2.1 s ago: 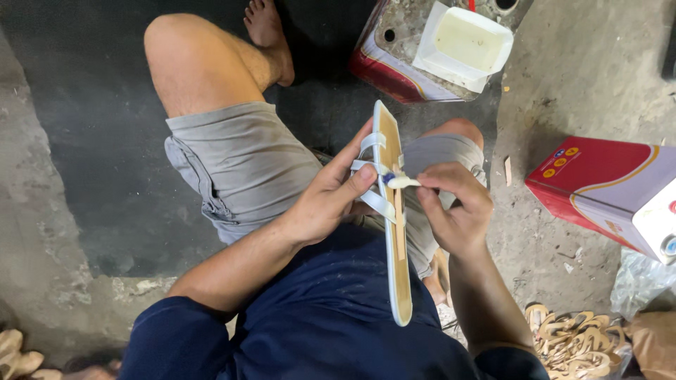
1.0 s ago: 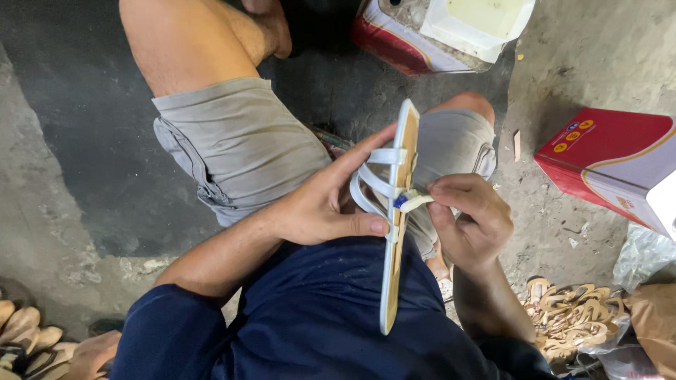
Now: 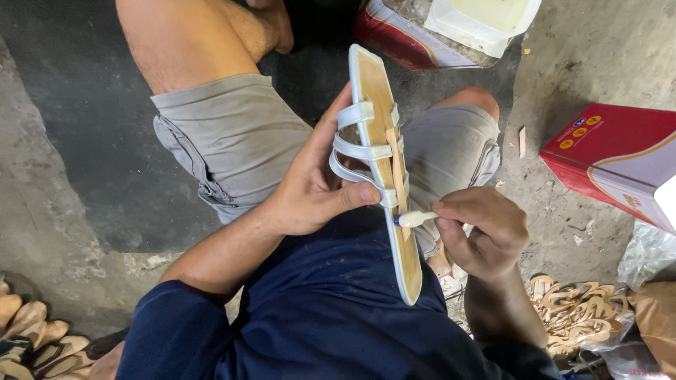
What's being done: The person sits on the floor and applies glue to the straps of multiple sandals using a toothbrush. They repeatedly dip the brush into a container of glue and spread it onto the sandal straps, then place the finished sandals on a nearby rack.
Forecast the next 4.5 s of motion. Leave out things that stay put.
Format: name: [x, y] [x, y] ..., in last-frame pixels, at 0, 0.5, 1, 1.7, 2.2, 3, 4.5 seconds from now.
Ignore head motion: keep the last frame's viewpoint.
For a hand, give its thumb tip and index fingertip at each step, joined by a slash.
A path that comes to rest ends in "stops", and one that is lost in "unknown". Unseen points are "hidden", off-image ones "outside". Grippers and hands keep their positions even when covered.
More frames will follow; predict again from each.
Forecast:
sandal with pale blue straps: [387, 174] [395, 189] [390, 205] [354, 115] [376, 123] [366, 99] [371, 126]
toothbrush with blue bristles: [435, 215] [436, 201] [440, 144] [543, 50] [422, 154] [444, 221] [487, 111]
left hand: [375, 199]/[350, 94] [382, 212]/[373, 104] [364, 215]/[381, 128] [328, 106]/[320, 62] [363, 130]/[339, 55] [342, 102]/[314, 38] [371, 147]/[346, 126]
right hand: [436, 209]/[440, 203] [444, 198]/[447, 193] [445, 159]/[447, 153] [536, 52]/[535, 43] [423, 162]/[423, 152] [430, 219]/[439, 200] [494, 120]/[493, 106]

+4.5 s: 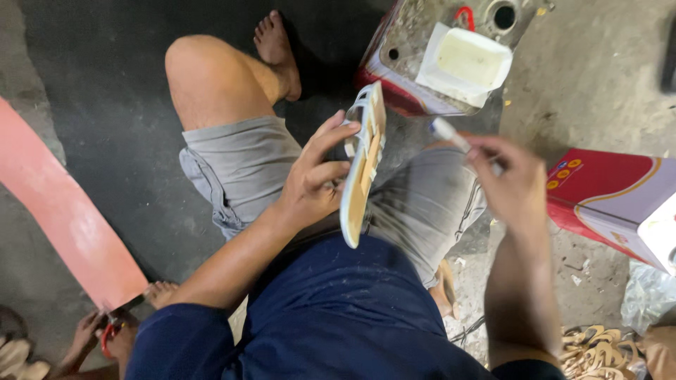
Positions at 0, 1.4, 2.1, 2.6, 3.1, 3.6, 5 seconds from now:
sandal with pale blue straps: [364, 160] [377, 160] [404, 195] [399, 201] [395, 191] [394, 188] [395, 147]
toothbrush with blue bristles: [467, 147] [416, 210] [438, 178] [434, 199] [431, 223] [424, 226] [419, 188]
left hand: [365, 179]/[343, 161] [375, 186]/[367, 144] [392, 250]/[396, 161] [381, 249]/[389, 151] [375, 234]/[381, 143] [373, 226]/[381, 138] [369, 190]/[380, 159]
right hand: [474, 155]/[472, 143] [410, 210]/[413, 200] [431, 183]/[438, 175] [434, 204]/[438, 197] [435, 218]/[435, 212] [427, 224]/[430, 217] [423, 191]/[424, 181]

